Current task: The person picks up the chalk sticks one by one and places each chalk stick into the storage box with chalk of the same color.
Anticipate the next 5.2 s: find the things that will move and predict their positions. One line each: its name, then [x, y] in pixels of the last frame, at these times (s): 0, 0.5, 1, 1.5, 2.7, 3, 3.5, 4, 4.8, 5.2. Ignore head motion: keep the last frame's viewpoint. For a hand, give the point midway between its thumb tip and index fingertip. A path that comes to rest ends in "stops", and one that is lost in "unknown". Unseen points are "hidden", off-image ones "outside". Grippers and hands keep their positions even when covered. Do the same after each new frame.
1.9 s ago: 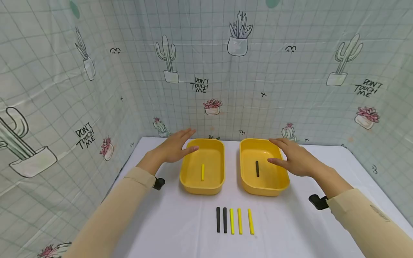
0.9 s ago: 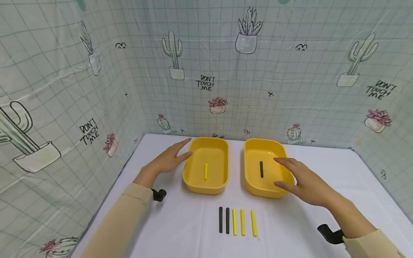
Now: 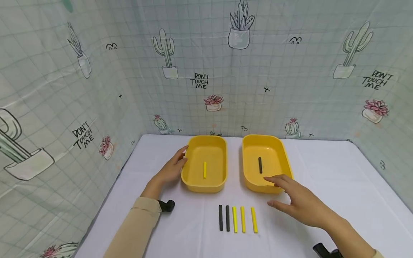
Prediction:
yellow chalk stick: [254, 219] [254, 219] [254, 219] [254, 221] [248, 205] [243, 196] [237, 180] [229, 169] [219, 165] [215, 165]
right hand: [266, 190] [258, 204] [250, 217] [248, 221] [243, 205] [238, 196] [233, 180] [227, 169] [217, 164] [213, 165]

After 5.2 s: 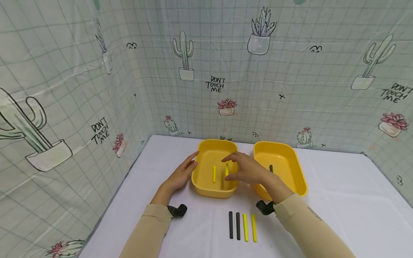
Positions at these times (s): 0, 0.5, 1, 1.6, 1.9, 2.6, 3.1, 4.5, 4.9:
yellow chalk stick: [227, 170] [222, 173] stops
right hand: [225, 169] [220, 172] [218, 173] [218, 175] [218, 175] [218, 175] [217, 170] [226, 181] [229, 185]

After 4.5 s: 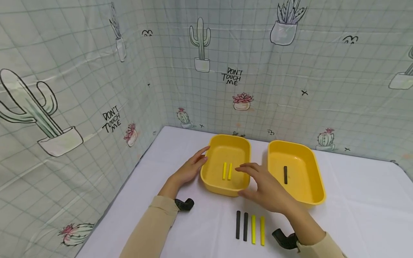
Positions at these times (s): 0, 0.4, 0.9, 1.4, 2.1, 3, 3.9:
right hand: [238, 180] [241, 185] [247, 191] [250, 200] [253, 219] [252, 229] [250, 234]

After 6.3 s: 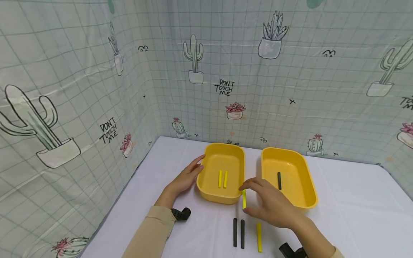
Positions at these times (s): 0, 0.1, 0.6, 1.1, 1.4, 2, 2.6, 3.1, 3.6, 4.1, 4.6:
yellow chalk stick: [244, 199] [244, 198] [240, 188] [236, 184] [234, 183] [231, 181] stops
right hand: [242, 198] [242, 197] [239, 188] [235, 183] [234, 182] [231, 180] stops

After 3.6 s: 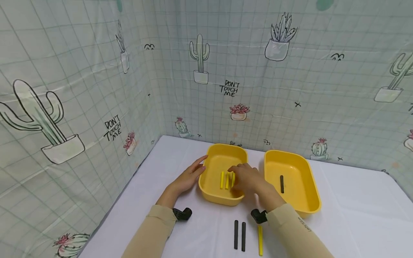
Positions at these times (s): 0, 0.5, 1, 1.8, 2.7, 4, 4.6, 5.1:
right hand: [232, 179] [232, 179] [231, 180] [230, 179] [237, 187] [244, 232] [243, 236] [242, 235]

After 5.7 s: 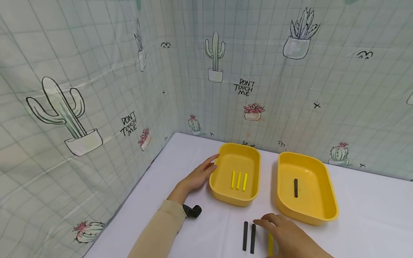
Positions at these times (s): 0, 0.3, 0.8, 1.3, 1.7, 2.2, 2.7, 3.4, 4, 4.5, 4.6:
yellow chalk stick: [270, 244] [270, 244] [270, 244] [270, 244] [271, 245] [270, 245] [270, 241] [265, 232] [258, 212] [250, 198] [248, 194]
right hand: [256, 241] [259, 243] [259, 244] [259, 243] [262, 244] [261, 244] [260, 240] [259, 231] [254, 209] [247, 196] [246, 193]

